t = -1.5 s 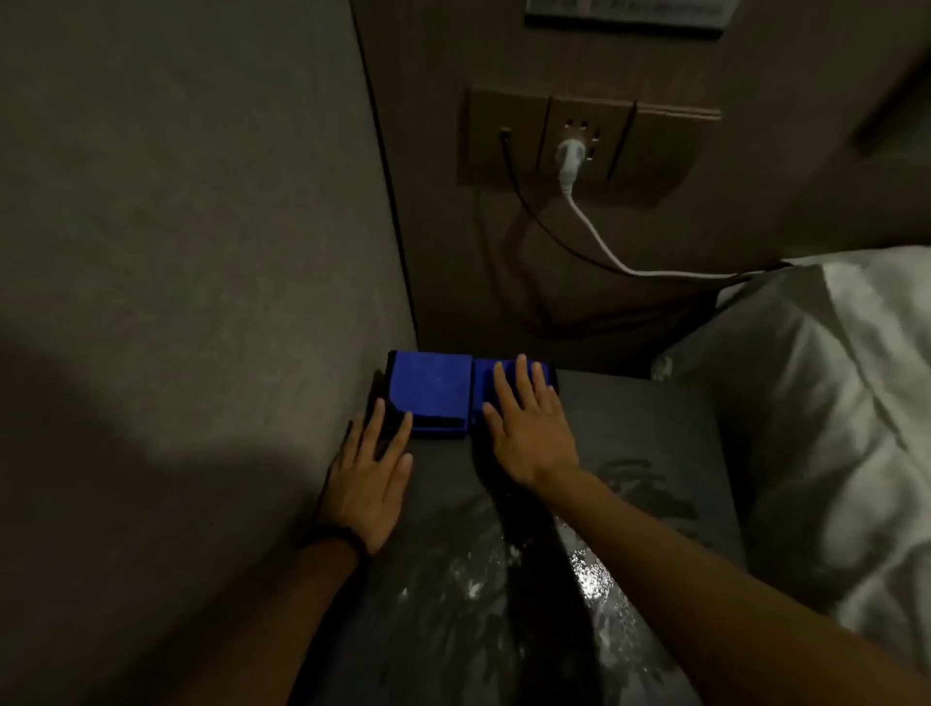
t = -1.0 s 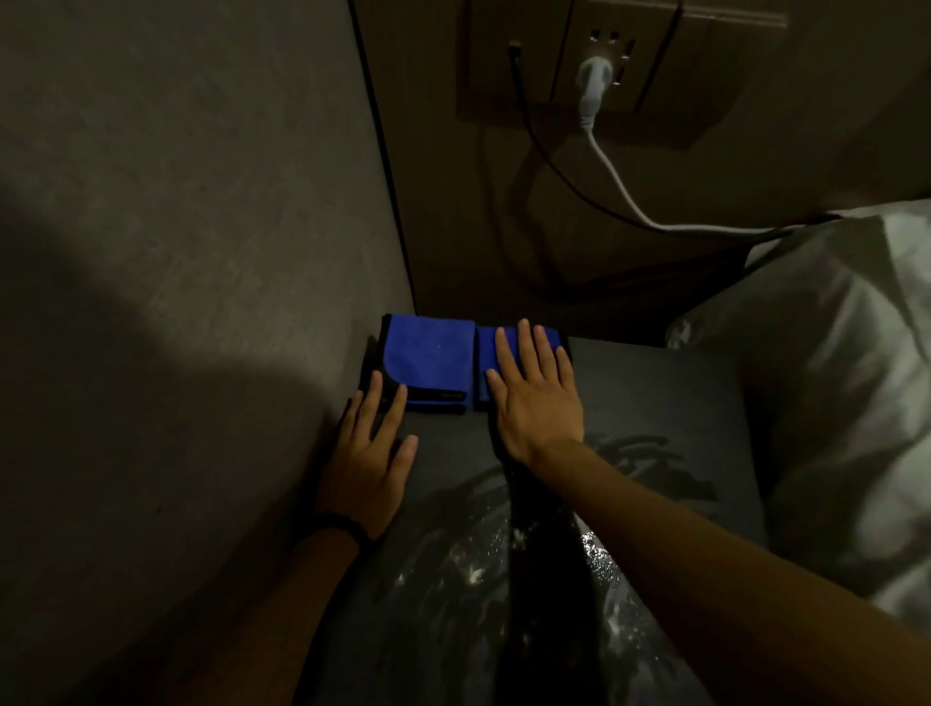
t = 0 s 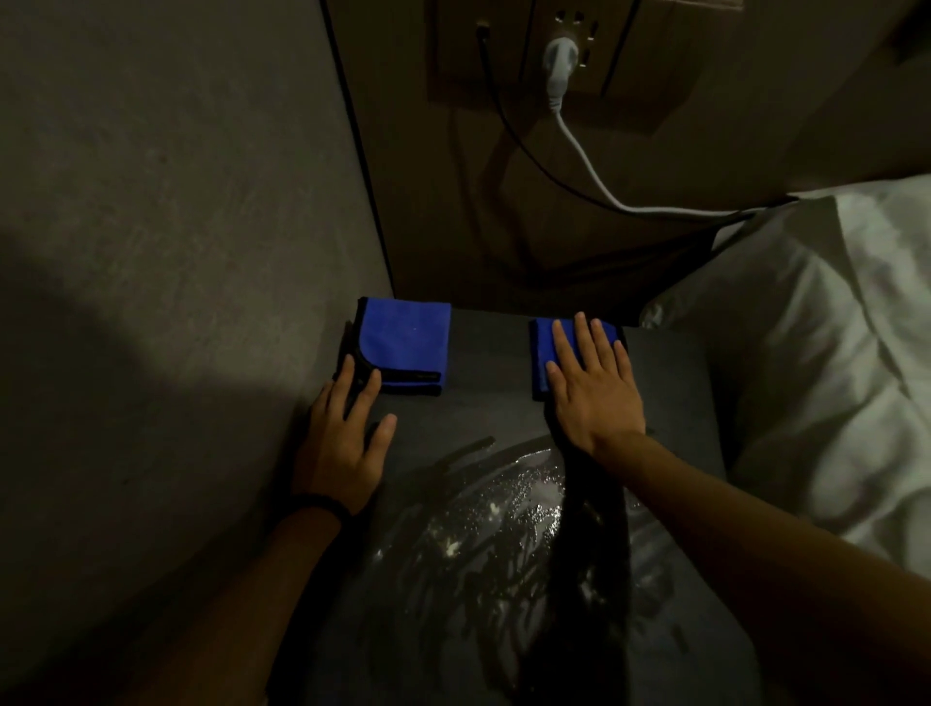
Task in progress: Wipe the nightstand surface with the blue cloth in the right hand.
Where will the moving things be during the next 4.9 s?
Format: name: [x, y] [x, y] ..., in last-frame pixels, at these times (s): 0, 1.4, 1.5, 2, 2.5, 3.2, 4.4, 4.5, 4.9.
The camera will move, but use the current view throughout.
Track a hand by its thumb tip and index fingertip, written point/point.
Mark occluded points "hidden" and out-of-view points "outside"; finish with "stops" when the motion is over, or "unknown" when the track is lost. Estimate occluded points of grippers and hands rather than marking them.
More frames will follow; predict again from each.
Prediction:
folded blue cloth with black trim: [576, 358] [624, 413] [603, 413] [538, 415] [465, 432] [408, 432] [423, 448] [437, 452] [508, 453]
left hand: [389, 412]/[377, 370] [386, 406]/[374, 370] [384, 403]/[375, 369] [383, 401]/[374, 368] [366, 385]/[392, 365] [368, 379]/[356, 369] [373, 406]/[375, 364] stops
right hand: [554, 363]/[563, 321] [593, 419]/[617, 378] [569, 419]/[593, 377] [501, 420]/[527, 374] [427, 441]/[450, 388] [351, 468]/[360, 398] [371, 465]/[394, 408] [396, 463]/[412, 408] [473, 461]/[474, 401]

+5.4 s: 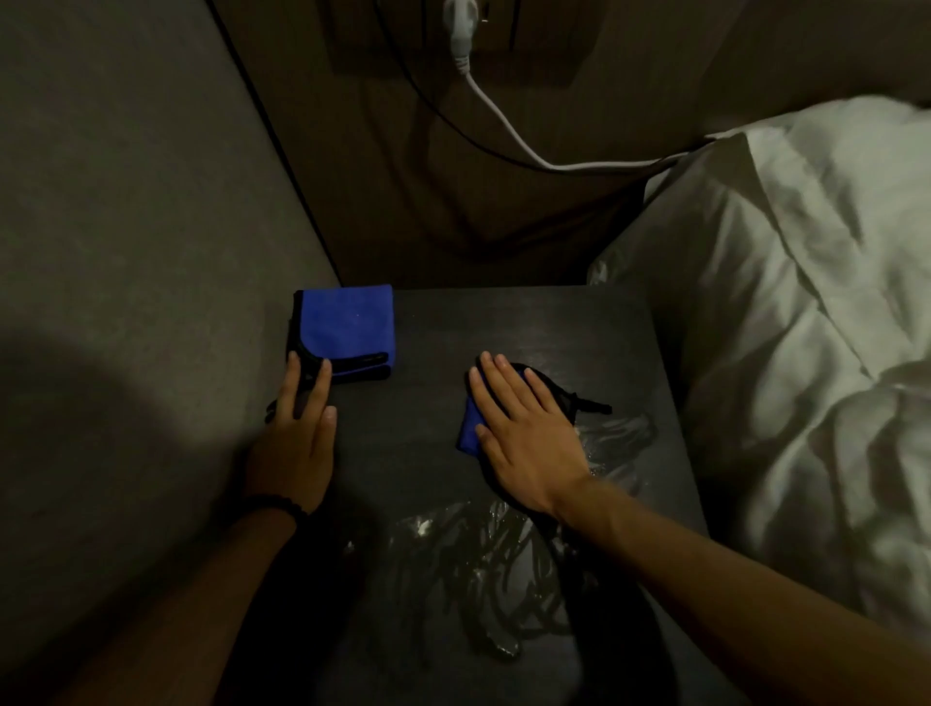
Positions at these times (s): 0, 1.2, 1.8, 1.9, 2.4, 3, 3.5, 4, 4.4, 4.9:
folded blue cloth with black trim: [512, 415] [620, 404] [630, 431] [630, 439] [609, 484] [472, 519] [466, 517] [435, 510] [366, 504] [349, 507]
left hand: [332, 405]/[323, 360] [331, 409]/[284, 373] [331, 406]/[283, 371] [330, 406]/[282, 372] [329, 409]/[284, 374] [327, 408]/[281, 372] [329, 408]/[281, 373] [330, 404]/[284, 369] [354, 381]/[289, 337] [355, 382]/[292, 332]
right hand: [478, 423]/[476, 367] [597, 408]/[606, 358] [614, 430]/[641, 384] [612, 439]/[640, 392] [573, 480]/[601, 426] [427, 523]/[450, 455] [444, 511]/[474, 448] [406, 511]/[433, 447] [320, 524]/[335, 453] [308, 544]/[342, 456]

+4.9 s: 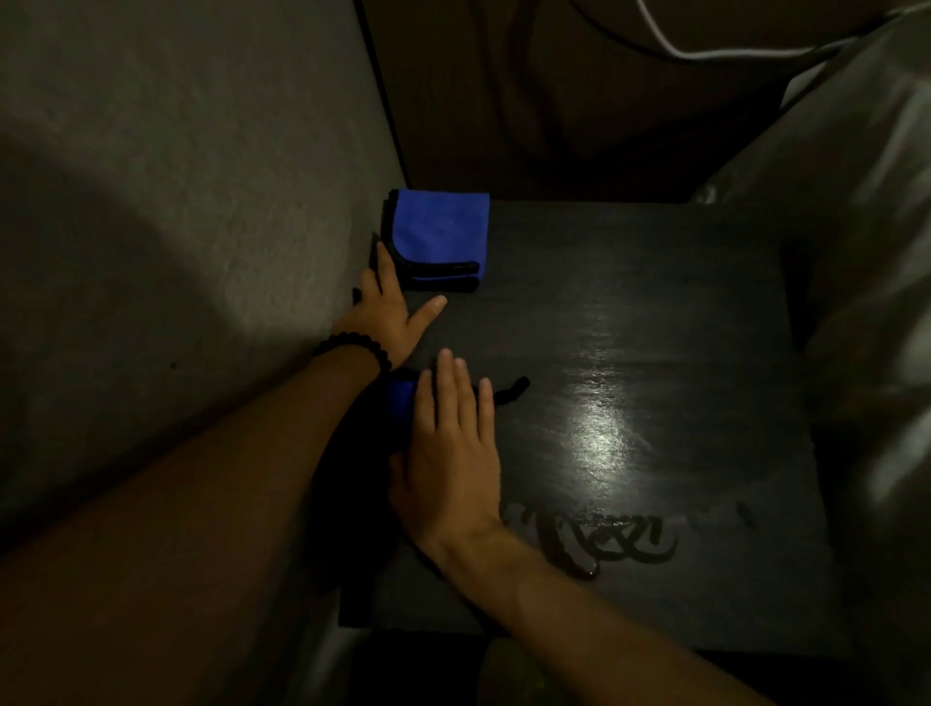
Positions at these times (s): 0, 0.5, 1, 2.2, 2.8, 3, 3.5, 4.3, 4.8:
folded blue cloth with black trim: [433, 415] [425, 436] [420, 484] [463, 526] [543, 522] [575, 522] [664, 510] [749, 501] [753, 525]
right hand: [394, 444]/[427, 365] [363, 447]/[405, 382] [379, 524]/[352, 469] [427, 528]/[428, 450] [515, 529]/[515, 451] [546, 524]/[546, 447] [633, 508]/[638, 434] [752, 492]/[787, 431] [728, 507]/[701, 446]

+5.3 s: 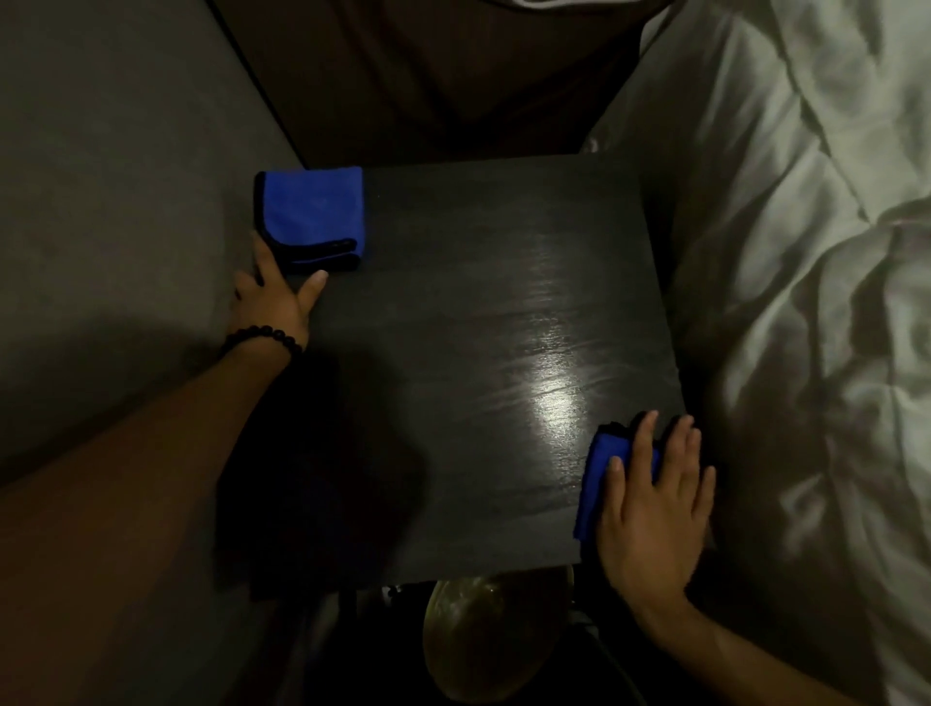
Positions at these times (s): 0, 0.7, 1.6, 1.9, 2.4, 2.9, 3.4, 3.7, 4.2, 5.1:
folded blue cloth with black trim: [626, 483] [612, 496] [541, 498] [473, 502] [407, 507] [333, 533] [304, 542] [285, 541] [277, 522] [290, 412]
left hand: [320, 268]/[249, 231] [319, 268]/[250, 234] [316, 268]/[247, 232] [318, 268]/[248, 232] [311, 270]/[251, 240] [305, 299]/[259, 258] [307, 300]/[259, 258] [306, 298]/[260, 257] [306, 299]/[261, 256] [252, 261]/[265, 272]
right hand: [621, 464]/[654, 421] [580, 521]/[546, 471] [488, 497]/[478, 437] [432, 508]/[421, 446] [371, 521]/[356, 459] [345, 541]/[324, 462] [307, 542]/[287, 469] [273, 542]/[266, 467] [263, 555]/[245, 491] [279, 416]/[280, 376]

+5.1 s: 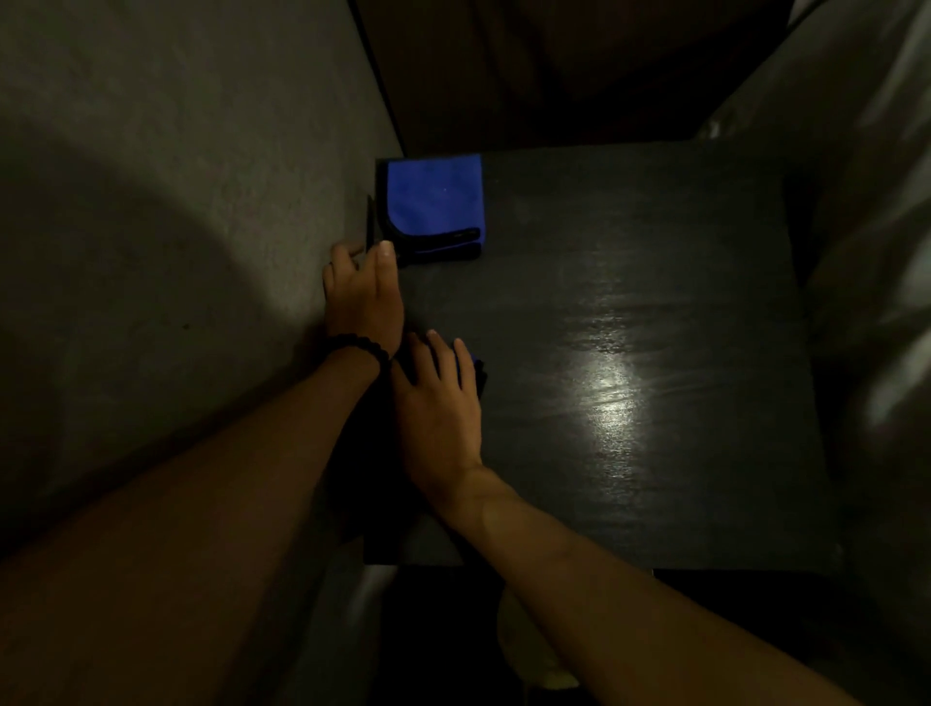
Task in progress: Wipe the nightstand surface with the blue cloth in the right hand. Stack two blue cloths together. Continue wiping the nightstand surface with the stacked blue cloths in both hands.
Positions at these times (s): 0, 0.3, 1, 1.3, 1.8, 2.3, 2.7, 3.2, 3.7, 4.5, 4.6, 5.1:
folded blue cloth with black trim: [442, 393] [453, 380] [500, 316] [523, 190] [542, 210] [518, 203] [448, 192] [412, 194] stops
folded blue cloth with black trim: [432, 205] [432, 205] [432, 205] [429, 198] [370, 124] [382, 97] [394, 108] [462, 133] [523, 186] [499, 180] [501, 181] [557, 183]
left hand: [384, 243]/[392, 253] [389, 221]/[375, 227] [439, 203]/[377, 167] [434, 206]/[398, 206] [356, 121]/[317, 95] [373, 85]/[337, 60] [385, 96]/[345, 82] [460, 131]/[435, 105] [433, 157]/[403, 125] [440, 195]/[422, 152] [442, 195]/[422, 152] [445, 203]/[424, 156]
right hand: [395, 393]/[394, 355] [412, 393]/[430, 367] [490, 327]/[515, 294] [527, 193]/[555, 162] [558, 199]/[582, 182] [488, 209]/[519, 161] [398, 216]/[414, 174] [553, 208]/[534, 198] [538, 175]/[578, 117] [460, 183]/[468, 135] [464, 185]/[472, 137] [522, 186]/[530, 135]

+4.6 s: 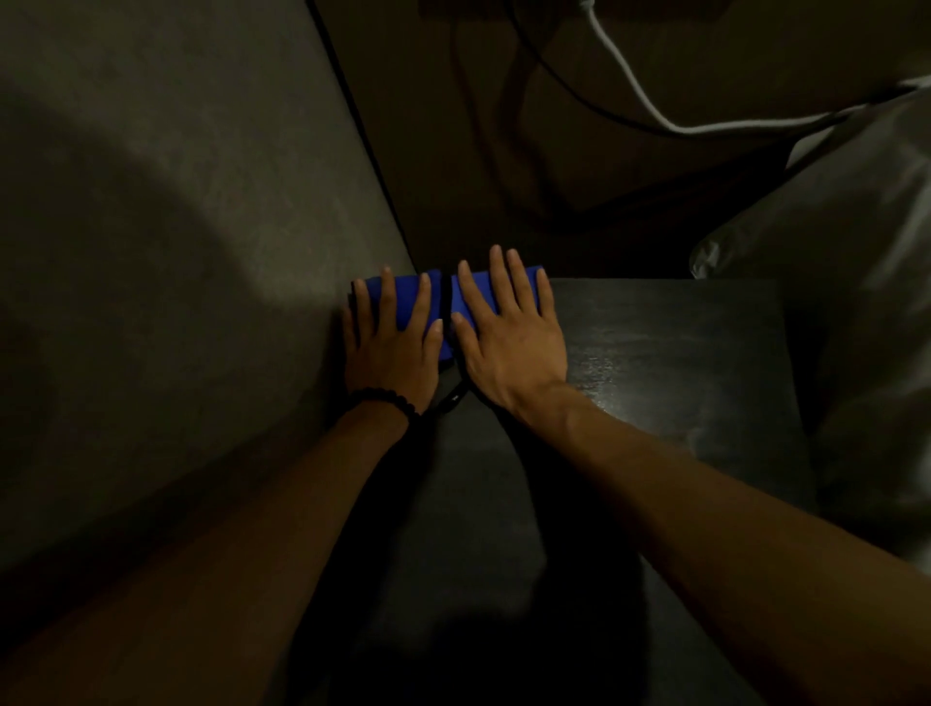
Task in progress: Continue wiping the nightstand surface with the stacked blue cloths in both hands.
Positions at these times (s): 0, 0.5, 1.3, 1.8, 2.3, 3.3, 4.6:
folded blue cloth with black trim: [498, 311] [555, 316] [682, 321] [733, 353] [667, 404] [492, 413] [438, 431]
left hand: [437, 322]/[418, 275] [440, 327]/[420, 278] [446, 331]/[431, 283] [437, 322]/[432, 281] [438, 329]/[430, 284] [426, 326]/[414, 284] [442, 340]/[406, 293]
right hand: [459, 315]/[470, 263] [519, 319]/[529, 264] [645, 314]/[657, 265] [694, 345]/[718, 297] [618, 395]/[647, 344] [441, 420]/[452, 359] [368, 460]/[378, 399]

